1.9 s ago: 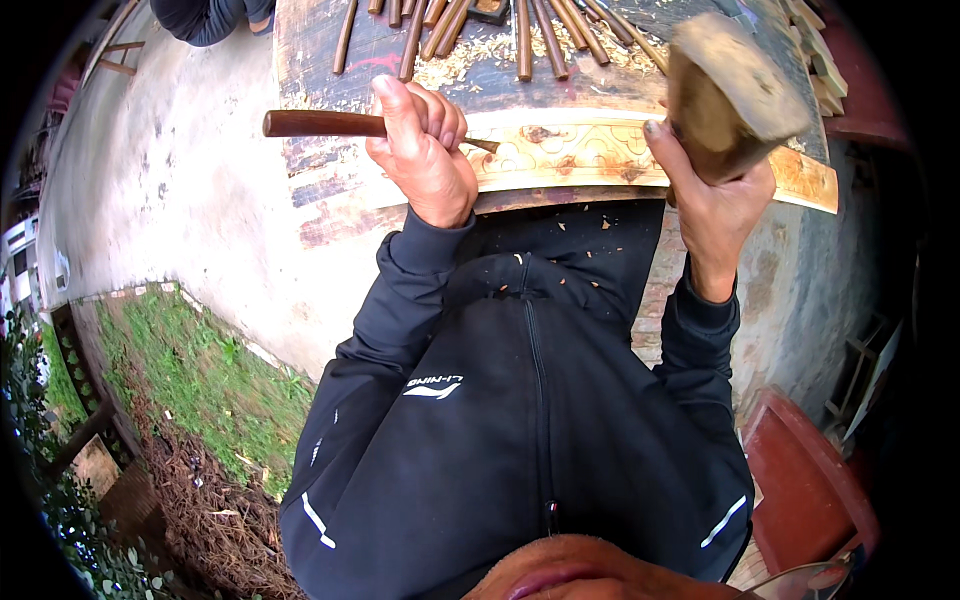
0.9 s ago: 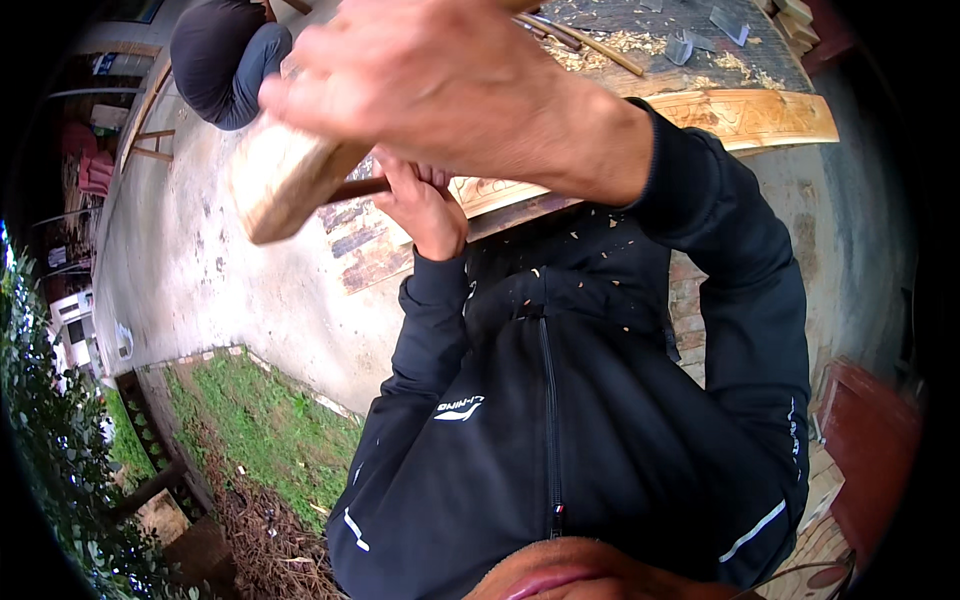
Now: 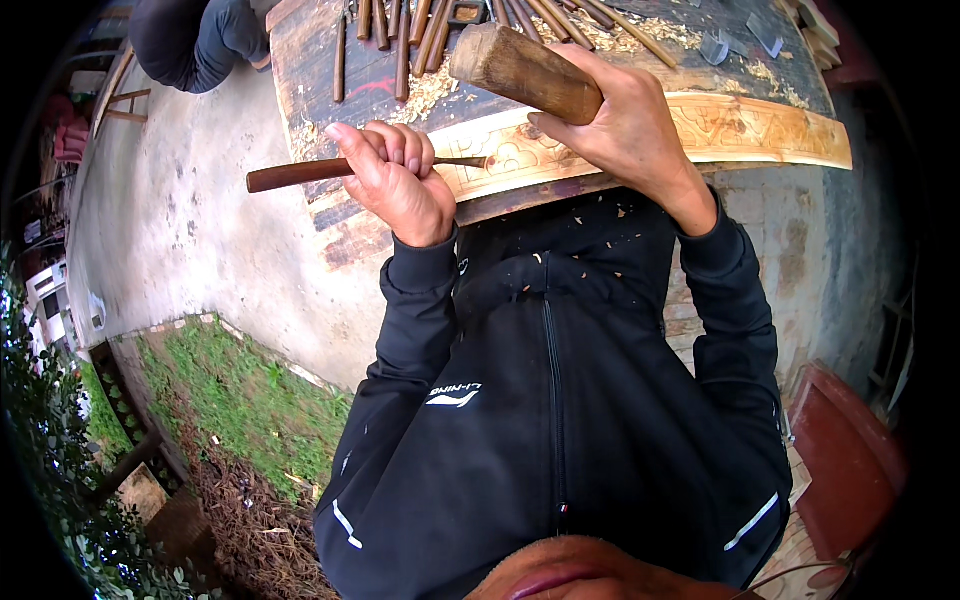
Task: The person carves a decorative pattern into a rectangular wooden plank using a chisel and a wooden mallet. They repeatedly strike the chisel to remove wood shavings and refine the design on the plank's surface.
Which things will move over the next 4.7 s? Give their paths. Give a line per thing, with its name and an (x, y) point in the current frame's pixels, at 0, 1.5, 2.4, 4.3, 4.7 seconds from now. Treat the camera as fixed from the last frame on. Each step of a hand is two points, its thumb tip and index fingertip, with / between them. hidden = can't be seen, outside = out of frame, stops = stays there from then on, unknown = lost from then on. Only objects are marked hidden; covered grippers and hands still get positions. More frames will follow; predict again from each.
wooden mallet: (533, 75) (212, 148) hidden hidden hidden
chisel with dark brown handle: (348, 168) (355, 145) (341, 127) (376, 101) (334, 165)
left hand: (326, 131)/(384, 162) (340, 114)/(386, 146) (335, 85)/(372, 131) (385, 61)/(404, 115) (317, 128)/(365, 161)
right hand: (541, 116)/(547, 47) (198, 111)/(216, 97) unknown

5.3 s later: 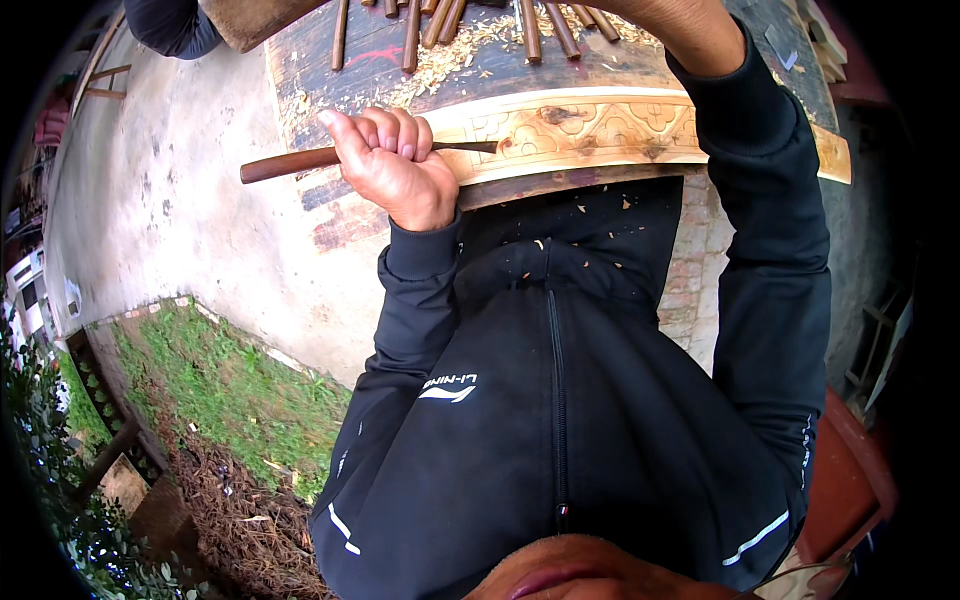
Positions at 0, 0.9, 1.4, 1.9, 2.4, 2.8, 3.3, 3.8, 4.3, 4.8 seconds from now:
wooden mallet: (262, 18) (241, 70) (232, 89) (167, 291) (222, 180) (260, 185) (231, 166) hidden (283, 168) hidden
chisel with dark brown handle: (345, 154) (349, 163) (361, 171) (360, 191) (339, 187) (357, 174) (375, 150) (415, 122) (390, 136) (384, 137)
left hand: (318, 120)/(369, 146) (315, 137)/(368, 156) (327, 146)/(392, 164) (369, 156)/(378, 120) (305, 156)/(377, 177) (337, 132)/(396, 169) (372, 101)/(421, 141) (415, 72)/(448, 122) (417, 94)/(433, 148) (400, 92)/(421, 122)
right hand: outside outside (327, 0)/(293, 0) (279, 206)/(179, 223) (214, 84)/(247, 54) (292, 88)/(312, 60) (322, 14)/(302, 5) unknown

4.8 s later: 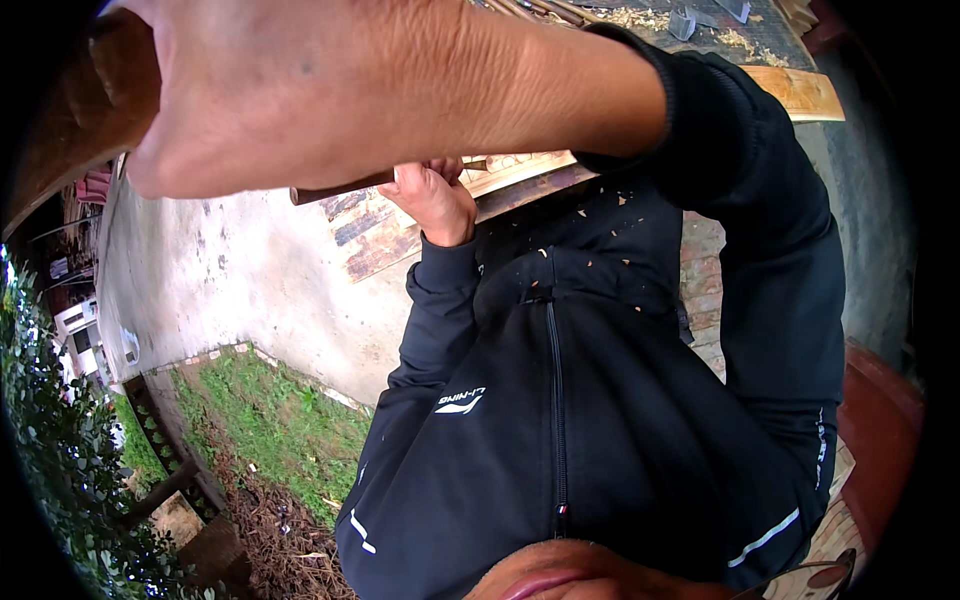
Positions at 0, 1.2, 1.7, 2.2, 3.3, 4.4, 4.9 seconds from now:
wooden mallet: (82, 120) (283, 240) (287, 241) (136, 306) (275, 210) (304, 96) (408, 8)
chisel with dark brown handle: (375, 180) (365, 223) (366, 220) (370, 218) (377, 211) (395, 128) (427, 97)
left hand: (379, 143)/(402, 163) (367, 182)/(395, 172) (374, 181)/(392, 169) (359, 182)/(399, 157) (362, 170)/(413, 197) (425, 89)/(446, 142) (468, 78)/(459, 130)
right hand: (193, 130)/(180, 113) (319, 157)/(315, 130) (331, 162)/(310, 129) (179, 201)/(157, 205) (300, 124)/(305, 110) (348, 12)/(332, 7) unknown

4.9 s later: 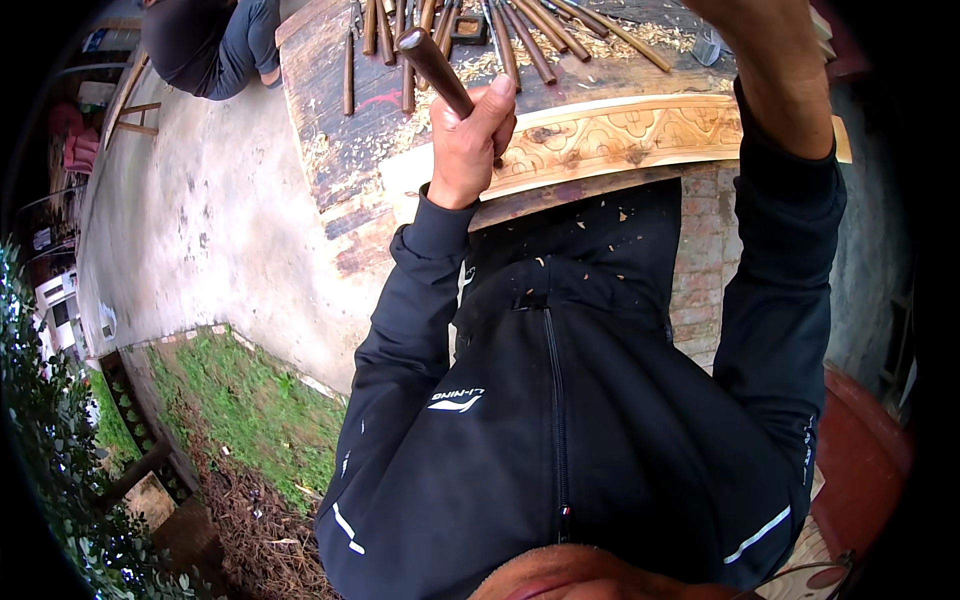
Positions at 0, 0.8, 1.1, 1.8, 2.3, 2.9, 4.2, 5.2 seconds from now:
wooden mallet: outside outside (680, 37) (635, 125) stops
chisel with dark brown handle: (453, 93) (485, 86) (371, 94) (635, 16) stops
chisel with lighter brown handle: (502, 40) (502, 40) (502, 40) (502, 40) (502, 40) (502, 40) (423, 18) (386, 37)
left hand: (498, 77)/(479, 130) (532, 83)/(510, 135) (411, 68)/(424, 91) outside (450, 58)/(446, 54) (513, 85)/(501, 71) (384, 63)/(382, 54) (327, 49)/(324, 43)

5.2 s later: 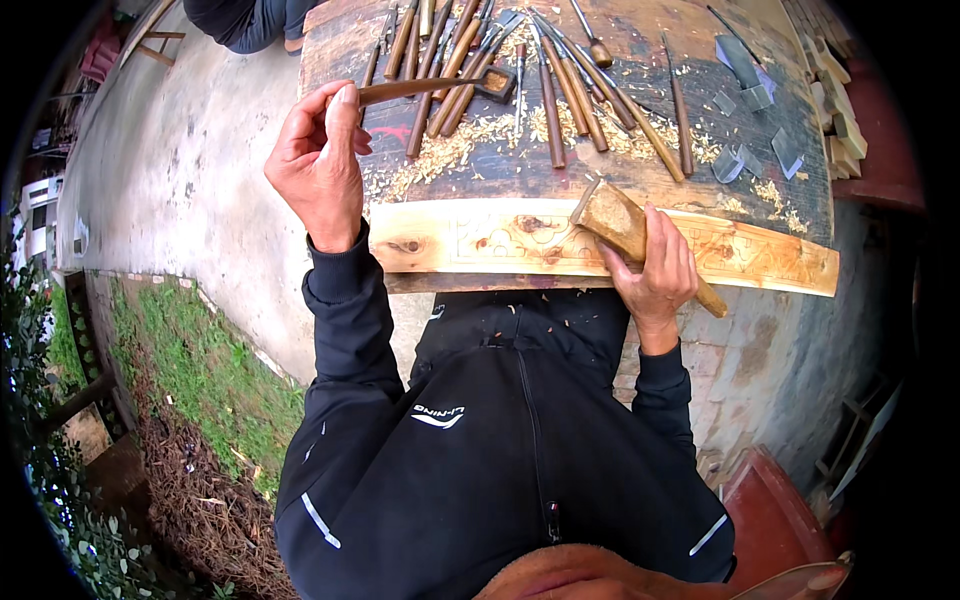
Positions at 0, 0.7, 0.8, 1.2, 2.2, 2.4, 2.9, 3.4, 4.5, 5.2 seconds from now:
wooden mallet: (627, 229) (628, 230) (631, 229) (633, 220) (650, 233) (651, 232) (663, 238) (666, 237) (671, 233) (844, 419)
chisel with lighter brown handle: (411, 87) (464, 37) (473, 40) (411, 59) (581, 312) (569, 313) (571, 280) (572, 275) (579, 253) (561, 263)
left hand: (345, 92)/(345, 80) (455, 5)/outside (460, 10)/outside (423, 71)/(410, 59) (587, 335)/(571, 294) (587, 352)/(577, 297) (584, 315)/(572, 263) (585, 305)/(575, 260) (597, 276)/(576, 235) (565, 296)/(551, 249)
right hand: (610, 238)/(651, 201) (613, 240)/(654, 202) (613, 240)/(654, 201) (619, 233)/(661, 199) (636, 241)/(629, 245) (633, 244)/(627, 246) (644, 247)/(642, 240) (647, 249)/(646, 240) (648, 255)/(650, 241) unknown

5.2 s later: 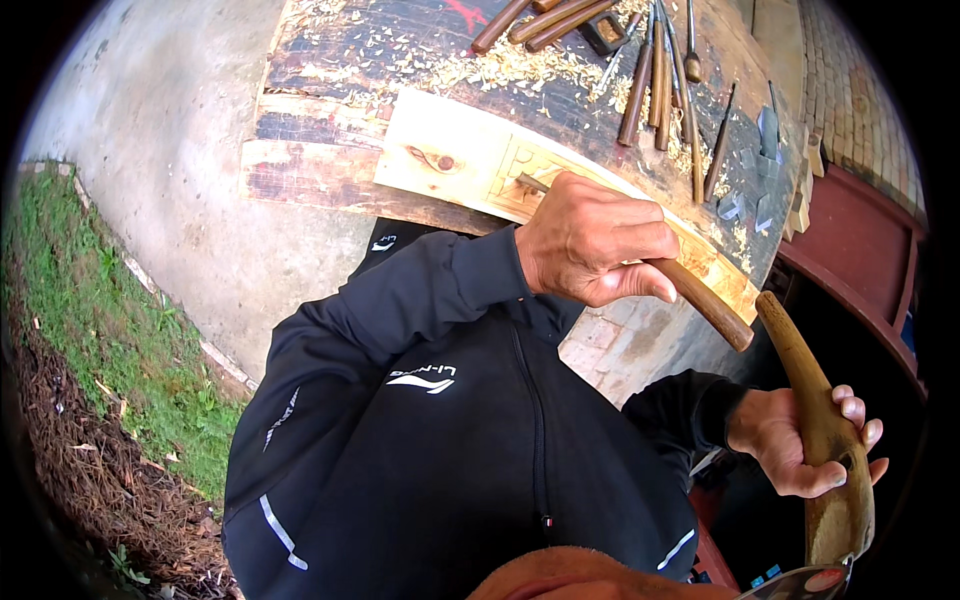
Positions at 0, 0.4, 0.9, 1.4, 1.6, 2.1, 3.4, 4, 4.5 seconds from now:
wooden mallet: (830, 442) (859, 419) (848, 414) (809, 296) (860, 395) (808, 320) (740, 248) (759, 277) (679, 234)
chisel with lighter brown handle: (648, 258) (667, 223) (668, 216) (675, 232) (668, 226) (659, 245) (618, 211) (335, 148) (562, 331)
left hand: (673, 304)/(660, 247) (692, 255)/(666, 216) (688, 232)/(659, 205) (711, 261)/(684, 220) (710, 236)/(670, 215) (709, 233)/(655, 237) (674, 195)/(610, 215) (409, 101)/(426, 168) (617, 375)/(562, 335)
right hand: (842, 478)/(877, 463) (852, 389)/(898, 376) (863, 390)/(897, 374) (775, 258)/(825, 249) (839, 322)/(891, 330) (777, 271)/(854, 284) (796, 251)/(864, 234) (719, 254)/(767, 225) (652, 227)/(657, 218)

